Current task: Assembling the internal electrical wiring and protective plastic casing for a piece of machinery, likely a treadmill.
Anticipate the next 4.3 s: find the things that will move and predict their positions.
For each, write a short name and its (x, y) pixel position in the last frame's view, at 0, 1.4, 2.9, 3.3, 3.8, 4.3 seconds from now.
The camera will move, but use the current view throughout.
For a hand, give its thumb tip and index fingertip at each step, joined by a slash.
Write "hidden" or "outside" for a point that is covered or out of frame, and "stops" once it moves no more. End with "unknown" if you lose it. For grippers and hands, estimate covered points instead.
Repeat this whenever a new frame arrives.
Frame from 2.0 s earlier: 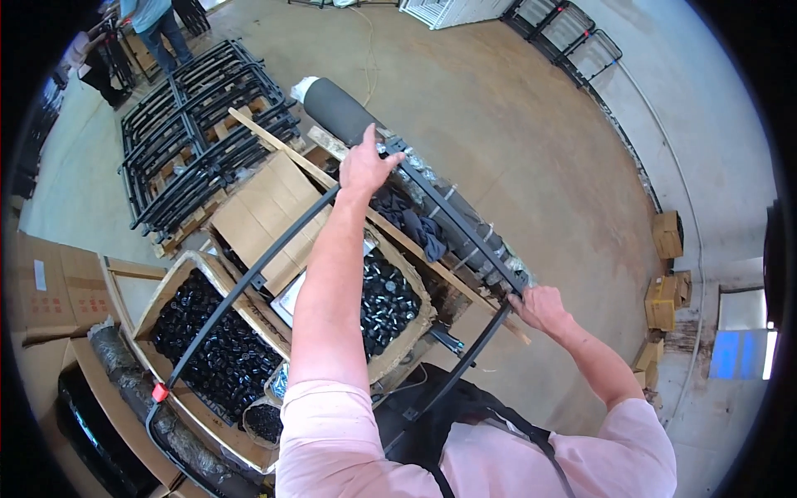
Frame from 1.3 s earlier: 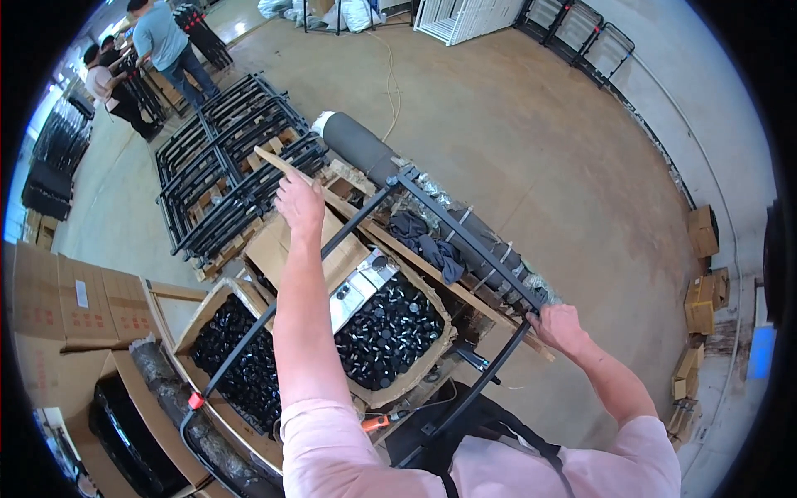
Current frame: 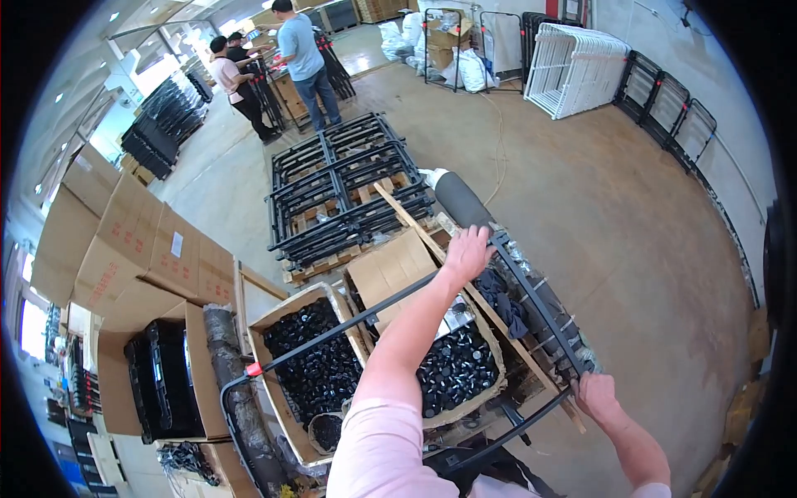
left hand: (490, 251)/(484, 239) (400, 487)/(392, 479) (400, 486)/(392, 476) (401, 487)/(393, 480) outside/(396, 494) (472, 438)/(470, 439)
right hand: (573, 387)/(586, 381) (584, 363)/(596, 362) (582, 357)/(591, 346) (595, 358)/(601, 350) (580, 362)/(596, 365) (577, 374)/(596, 367)

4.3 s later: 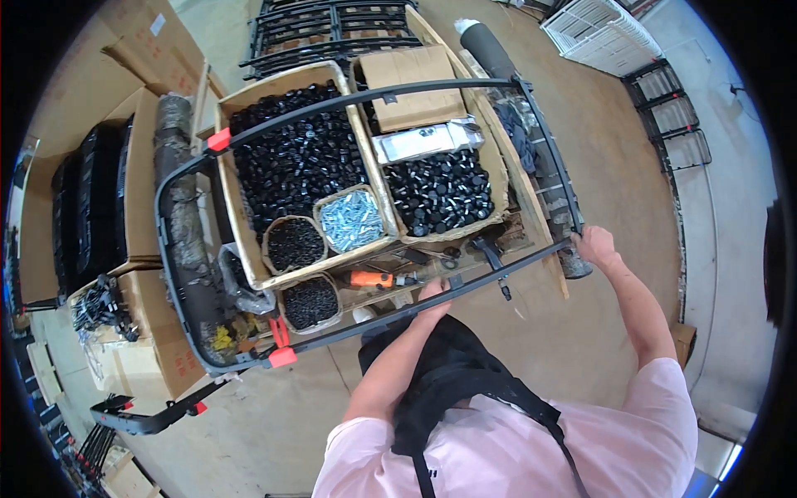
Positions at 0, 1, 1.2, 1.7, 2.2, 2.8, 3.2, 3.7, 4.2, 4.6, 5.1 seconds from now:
black-handled scissors: (421, 256) (418, 256) (424, 258) (438, 309) (376, 386) (233, 363) (256, 333) (288, 320) (202, 302) (146, 294) (137, 288)
left hand: (448, 283)/(442, 285) (445, 260)/(437, 263) (445, 259)/(438, 268) (437, 318)/(435, 323) (380, 380)/(374, 377) (259, 362)/(257, 356) (274, 331)/(271, 322) (307, 320)/(304, 312) (224, 302)/(216, 302) (133, 309)/(137, 311) (103, 300)/(86, 298)
right hand: (572, 236)/(587, 240) (571, 235)/(585, 244) (574, 236)/(587, 247) (567, 230)/(578, 242) (570, 225)/(581, 233) (570, 223)/(578, 225) (576, 220)/(582, 225) (580, 219)/(585, 223) (253, 293)/(235, 267) (166, 299)/(158, 278) (158, 295)/(156, 273)

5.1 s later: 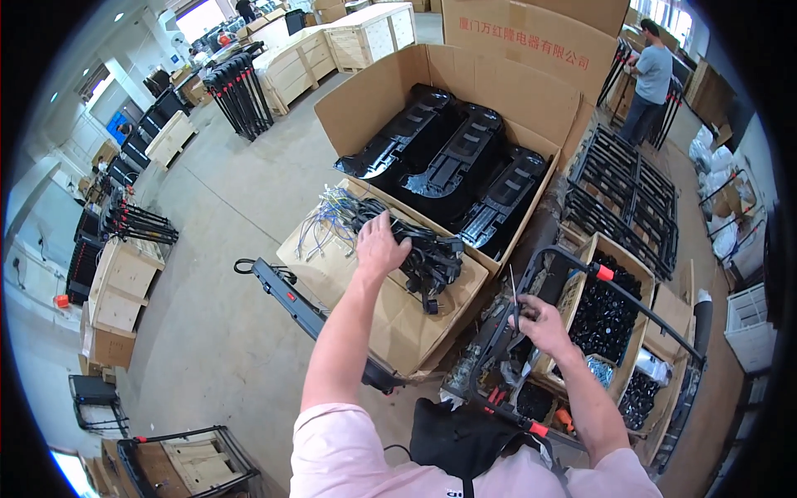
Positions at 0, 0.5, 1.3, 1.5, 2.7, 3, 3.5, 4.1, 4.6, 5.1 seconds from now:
black-handled scissors: (514, 305) (447, 255) (402, 243) (397, 242) (492, 271) (566, 357) (582, 460) (586, 438) hidden hidden
white tie strip: hidden hidden hidden hidden (351, 251) (337, 244) (413, 335) (521, 454) (520, 465) (483, 480)
left hand: (400, 240)/(379, 214) (380, 243)/(371, 237) (381, 242)/(382, 242) (378, 243)/(378, 245) (356, 238)/(356, 241) (344, 233)/(344, 235) (357, 213)/(356, 218) (519, 461)/(518, 460) (520, 468)/(521, 468) (477, 479)/(481, 479)
right hand: (508, 321)/(510, 302) (442, 267)/(441, 258) (396, 236)/(402, 248) (392, 238)/(397, 250) (485, 289)/(482, 273) (561, 373)/(560, 358) (577, 469)/(582, 456) (587, 444)/(588, 439) (572, 469)/(572, 463) (498, 494)/(497, 493)

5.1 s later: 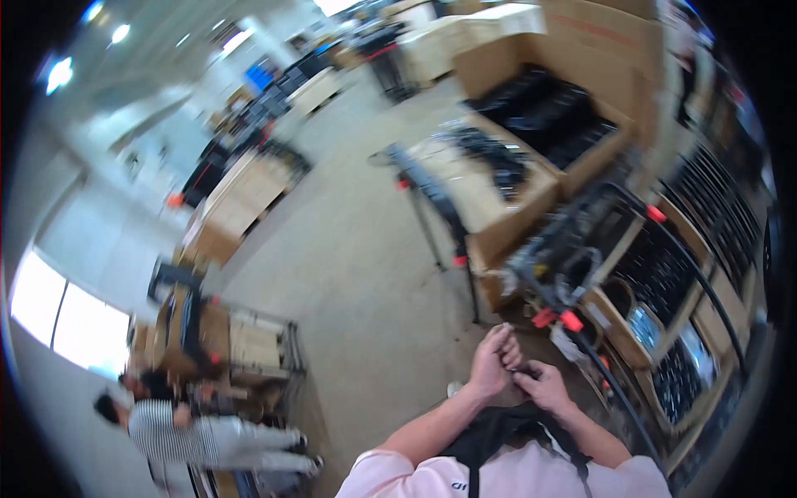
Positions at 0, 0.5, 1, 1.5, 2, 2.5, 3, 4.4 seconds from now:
white tie strip: (511, 342) (388, 308) (363, 292) (355, 213) (409, 177) (437, 180) (432, 82) (418, 39)
left hand: (505, 329)/(509, 332) (371, 300)/(375, 300) (332, 308)/(334, 312) (342, 323)/(345, 331) (339, 220)/(340, 224) (360, 151)/(361, 154) (370, 139)/(370, 143) (391, 86)/(394, 88)
right hand: (517, 377)/(517, 379) (401, 319)/(402, 323) (373, 284)/(372, 280) (362, 213)/(366, 215) (408, 181)/(409, 183) (434, 184)/(435, 186) (433, 83)/(433, 83) (418, 41)/(419, 42)

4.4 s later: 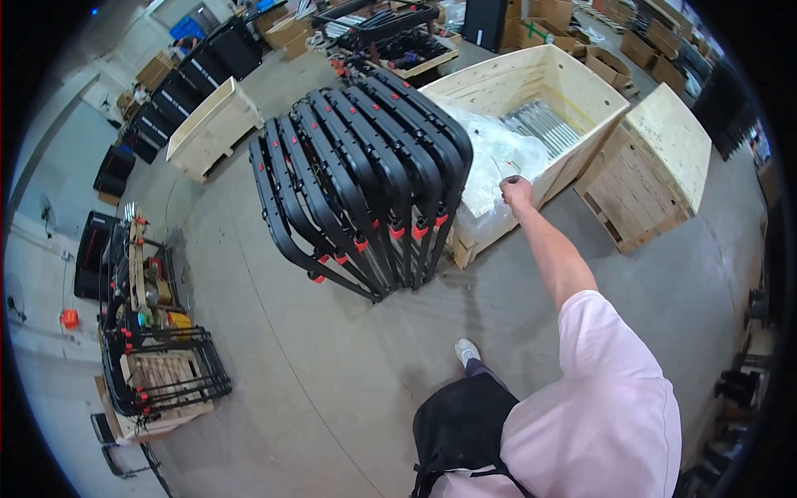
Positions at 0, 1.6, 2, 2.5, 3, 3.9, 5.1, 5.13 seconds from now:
left hand: (404, 485)/(410, 492) outside outside outside unknown
right hand: (501, 185)/(502, 185) (314, 477)/(315, 477) outside outside outside outside unknown

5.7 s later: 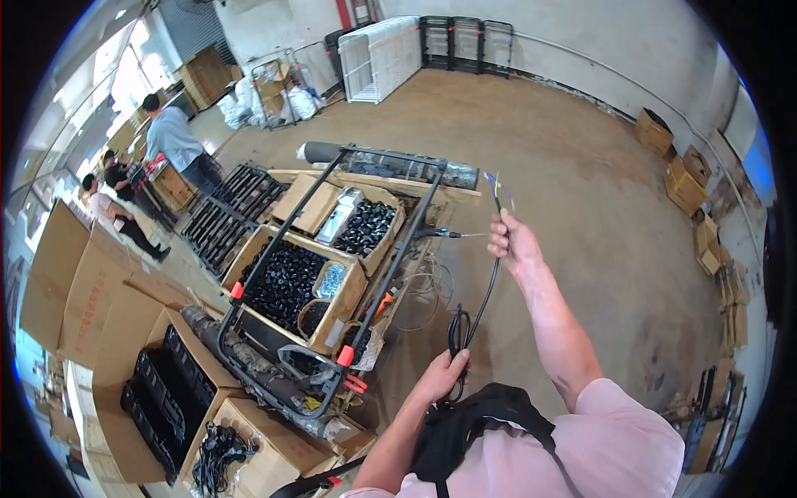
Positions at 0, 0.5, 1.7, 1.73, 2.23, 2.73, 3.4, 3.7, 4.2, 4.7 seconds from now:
black power cord with colored wire ends: (471, 326) (462, 274) (441, 347) (438, 349) (390, 404) (378, 407) (372, 410) (370, 412) (368, 408) (357, 407)
left hand: (468, 353)/(467, 365) (383, 277)/(365, 245) (413, 358)/(413, 352) (412, 359)/(413, 354) (358, 404)/(360, 401) (350, 399)/(354, 395) (346, 398)/(351, 397) (344, 399)/(350, 398) (379, 413)/(379, 412) (372, 414)/(383, 412)
right hand: (507, 211)/(501, 222) (459, 262)/(468, 279) (441, 351)/(445, 349) (436, 355)/(439, 352) (378, 391)/(385, 400) (371, 396)/(376, 403) (364, 400)/(369, 409) (359, 399)/(362, 408) (352, 390)/(356, 399) (327, 382)/(335, 371)

